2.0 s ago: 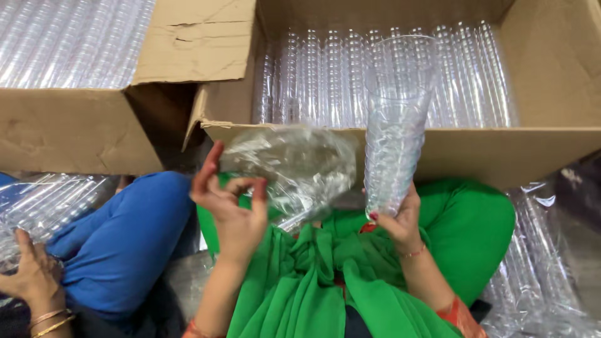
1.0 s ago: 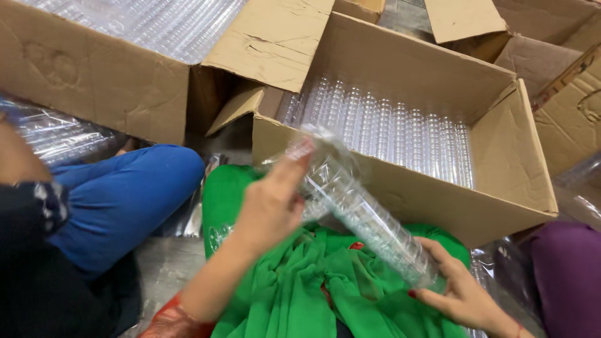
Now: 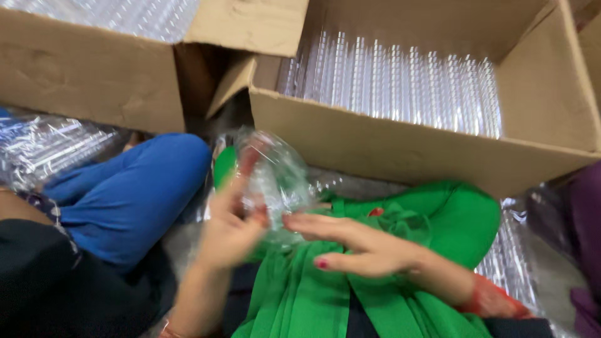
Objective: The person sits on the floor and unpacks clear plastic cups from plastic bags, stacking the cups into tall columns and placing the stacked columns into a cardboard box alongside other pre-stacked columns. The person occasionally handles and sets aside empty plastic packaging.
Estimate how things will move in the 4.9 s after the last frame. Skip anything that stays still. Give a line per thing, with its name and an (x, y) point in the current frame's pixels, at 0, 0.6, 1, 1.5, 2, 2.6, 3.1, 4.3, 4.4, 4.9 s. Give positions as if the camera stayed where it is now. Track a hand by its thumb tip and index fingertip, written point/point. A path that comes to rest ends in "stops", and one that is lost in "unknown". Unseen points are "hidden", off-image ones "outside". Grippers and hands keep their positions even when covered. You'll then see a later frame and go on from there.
clear plastic bag: (270, 188) (243, 179) (248, 176) (262, 179) (264, 177) (242, 174) (259, 170) (365, 230) (365, 228) (366, 219)
stack of clear plastic cups: (272, 192) (247, 179) (250, 166) (266, 171) (269, 172) (258, 169) (258, 163) (348, 217) (346, 215) (350, 213)
stack of clear plastic cups: (319, 188) (281, 204) (394, 223) (349, 218) (342, 205) (306, 203) (402, 228) (372, 213) (375, 212) (379, 223)
left hand: (268, 211)/(254, 151) (219, 194)/(230, 131) (251, 201)/(268, 146) (314, 263)/(321, 200) (317, 271)/(309, 210) (289, 224)/(272, 184) (290, 216)/(293, 144) (373, 309)/(406, 307) (367, 300)/(392, 298) (358, 159)/(358, 140)
right hand: (328, 263)/(301, 229) (306, 205)/(303, 180) (388, 183)/(393, 157) (380, 172)/(427, 129) (357, 211)/(355, 182) (314, 292)/(317, 209) (454, 280)/(429, 218) (392, 308)/(362, 253) (403, 312)/(370, 276) (386, 97)/(384, 97)

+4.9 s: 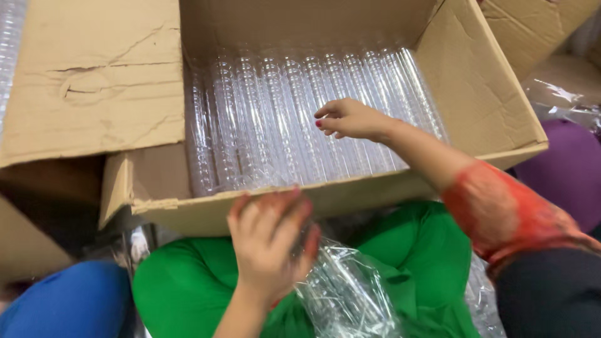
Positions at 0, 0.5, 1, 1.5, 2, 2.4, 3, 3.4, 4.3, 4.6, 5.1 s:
stack of clear plastic cups: hidden (318, 141) (306, 125) (387, 99) (339, 165) (311, 172) (315, 193) (316, 186) (306, 184) (304, 187) (285, 185)
short stack of clear plastic cups: hidden (297, 80) (281, 56) outside (370, 4) (319, 30) (309, 69) (312, 56) (253, 29) (245, 26) (190, 35)
left hand: (310, 235)/(303, 213) (318, 215)/(299, 212) (323, 215)/(302, 210) (301, 182)/(285, 188) (278, 182)/(265, 177) (291, 210)/(277, 177) (340, 257)/(311, 201) (324, 241)/(312, 205) (307, 214)/(296, 183) (302, 208)/(292, 183) (282, 206)/(268, 181)
right hand: (320, 124)/(319, 119) (321, 181)/(335, 175) (316, 152)/(311, 157) (367, 169)/(345, 112) (359, 221)/(310, 198) (341, 185)/(298, 197) (336, 219)/(307, 191) (322, 230)/(304, 193) (312, 236)/(307, 199) (312, 236)/(306, 201) (310, 240)/(306, 209)

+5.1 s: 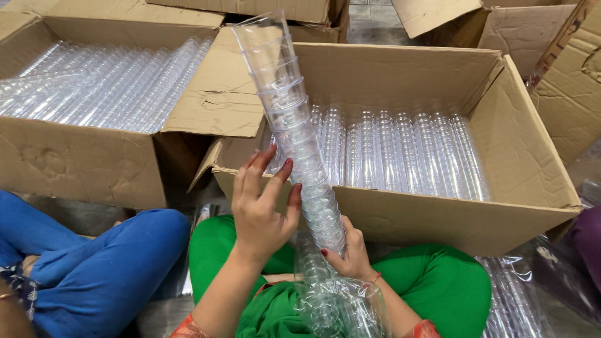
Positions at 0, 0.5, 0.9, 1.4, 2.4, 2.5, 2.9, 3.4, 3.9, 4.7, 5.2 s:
clear plastic bag: (336, 296) (336, 296) (336, 296) (336, 296) (336, 296) (336, 296) (336, 296) (336, 296) (336, 296) (325, 295) (349, 302)
stack of clear plastic cups: (349, 300) (349, 300) (349, 300) (349, 300) (349, 300) (349, 300) (349, 300) (349, 300) (346, 295) (340, 288) (351, 290)
stack of clear plastic cups: (315, 197) (284, 211) (242, 240) (226, 298) (271, 264) (276, 249) (266, 240) (272, 248) (298, 204) outside outside
short stack of clear plastic cups: (274, 80) (190, 144) (241, 160) (370, 286) (407, 299) (407, 302) (439, 120) (421, 187) (386, 178) stops
left hand: (296, 186)/(289, 162) (235, 195)/(225, 166) (249, 260)/(251, 218) (307, 326)/(314, 271) (254, 309)/(236, 261) (257, 292)/(243, 259) (278, 290)/(263, 253) (287, 293)/(273, 255) (334, 285)/(321, 229) (289, 319)/(306, 292) outside
right hand: (323, 249)/(327, 222) (309, 250)/(330, 218) (272, 301)/(265, 246) (330, 336)/(311, 267) (344, 307)/(331, 300) (334, 303)/(330, 299) (399, 159)/(415, 132) (426, 210)/(435, 190) (326, 295)/(310, 228) outside outside

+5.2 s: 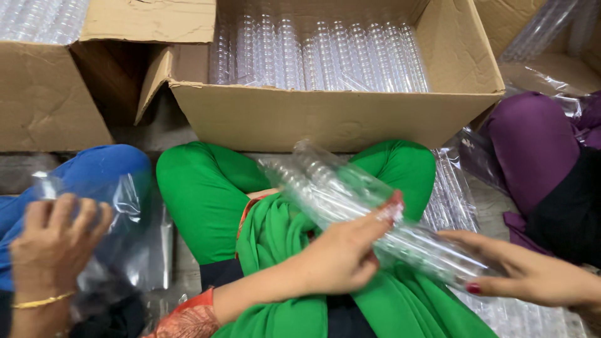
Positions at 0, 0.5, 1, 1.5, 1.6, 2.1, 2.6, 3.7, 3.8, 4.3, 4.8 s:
clear plastic bag: (333, 192) (313, 192) (345, 182) (318, 193) (319, 197) (325, 196) (330, 180) (311, 131) (309, 129) (321, 126) (321, 126)
stack of clear plastic cups: (305, 192) (299, 190) (320, 180) (307, 187) (307, 188) (316, 188) hidden (312, 146) (313, 144) (318, 139) (318, 139)
stack of clear plastic cups: (333, 183) (323, 179) (343, 167) (336, 179) (335, 180) (339, 179) hidden (339, 142) (341, 140) (345, 136) (345, 136)
stack of clear plastic cups: (413, 246) (290, 194) (309, 183) (290, 192) (291, 194) (297, 194) hidden (286, 142) (285, 140) (289, 135) (289, 135)
short stack of clear plastic cups: (355, 80) (355, 80) (355, 80) (355, 80) (355, 80) (355, 80) (355, 80) (355, 80) (355, 80) (355, 80) (367, 110)
left hand: (365, 257)/(396, 211) (355, 263)/(385, 222) (399, 244)/(451, 207) (354, 272)/(352, 265) (348, 275)/(341, 271) (318, 259)/(310, 250) (282, 199)/(281, 180) (256, 94)/(245, 93) (249, 87)/(243, 85) (233, 131)/(225, 116) (242, 145)/(237, 131)
right hand: (466, 289)/(437, 236) (353, 268)/(325, 221) (378, 247)/(364, 201) (338, 260)/(314, 222) (342, 255)/(321, 211) (383, 249)/(362, 241) (380, 183)/(369, 177) (375, 108)/(378, 107) (369, 111)/(373, 109) (370, 59)/(373, 43) (350, 118)/(355, 93)

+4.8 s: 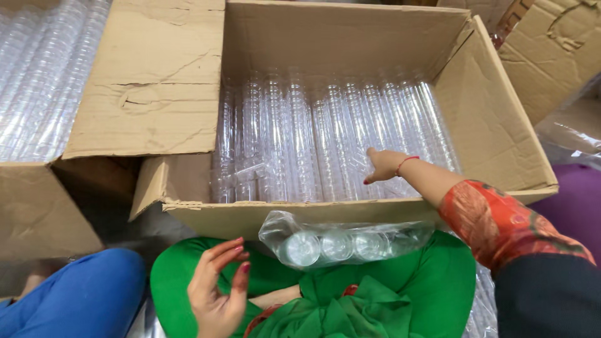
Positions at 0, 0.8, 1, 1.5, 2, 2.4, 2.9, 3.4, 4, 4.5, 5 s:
clear plastic bag: (343, 242) (343, 242) (343, 242) (343, 242) (343, 242) (353, 243) (341, 235) (338, 241) (328, 247) (329, 248) (330, 256)
short stack of clear plastic cups: (385, 178) outside outside outside outside stops
single clear plastic cup: hidden hidden hidden (283, 311) outside (473, 266) (472, 255) (387, 269) (361, 268) (341, 248) (338, 255)
left hand: (246, 263)/(240, 249) (325, 325)/(335, 310) (323, 319)/(329, 292) outside/(268, 293) outside/(359, 323) (338, 285)/(334, 242) (327, 242)/(291, 208) (323, 294)/(331, 288) (321, 306)/(330, 298) (324, 302)/(328, 295) (312, 318)/(321, 301)
right hand: (366, 185)/(370, 154) outside/(347, 293) outside/(342, 311) outside/(360, 315) outside/(396, 322) (527, 254)/(523, 197) (527, 215)/(480, 178) (394, 250)/(382, 222) (350, 256)/(344, 224) (355, 253)/(341, 241) (369, 262)/(335, 246)

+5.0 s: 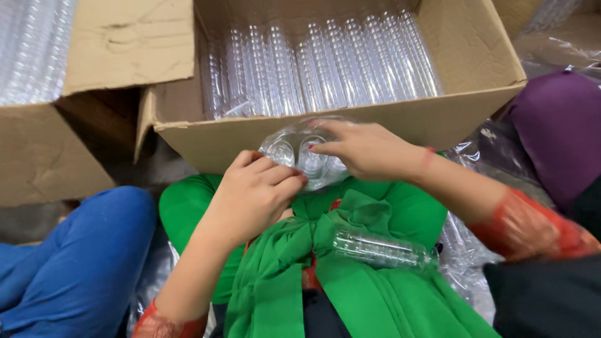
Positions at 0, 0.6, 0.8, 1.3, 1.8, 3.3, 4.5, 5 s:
clear plastic bag: (308, 155) (313, 159) (313, 159) (313, 159) (313, 159) (318, 146) (356, 166) (366, 219)
stack of clear plastic cups: (314, 158) (314, 158) (314, 158) (314, 158) (314, 158) hidden hidden (361, 208)
stack of clear plastic cups: (343, 157) (343, 157) (343, 157) (343, 157) (343, 157) (343, 157) hidden (376, 183)
stack of clear plastic cups: (280, 155) (280, 155) (280, 155) (280, 155) (280, 155) hidden hidden (350, 229)
short stack of clear plastic cups: (383, 251) (368, 254) (373, 241) (355, 233) (361, 235) (340, 244) stops
single clear plastic cup: hidden hidden hidden (369, 229) (431, 160) (344, 148) hidden hidden
left hand: (292, 199)/(298, 183) (343, 251)/(343, 234) (368, 268)/(366, 216) (362, 257)/(355, 229) (356, 262)/(350, 221) (335, 175)/(334, 174) (336, 201)/(333, 200) (274, 228)/(271, 210)
right hand: (346, 161)/(314, 150) (410, 269)/(390, 233) (395, 255)/(380, 218) (376, 237)/(367, 221) (464, 147)/(471, 132) (351, 158)/(339, 135) (340, 201)/(326, 179) (455, 284)/(448, 276)

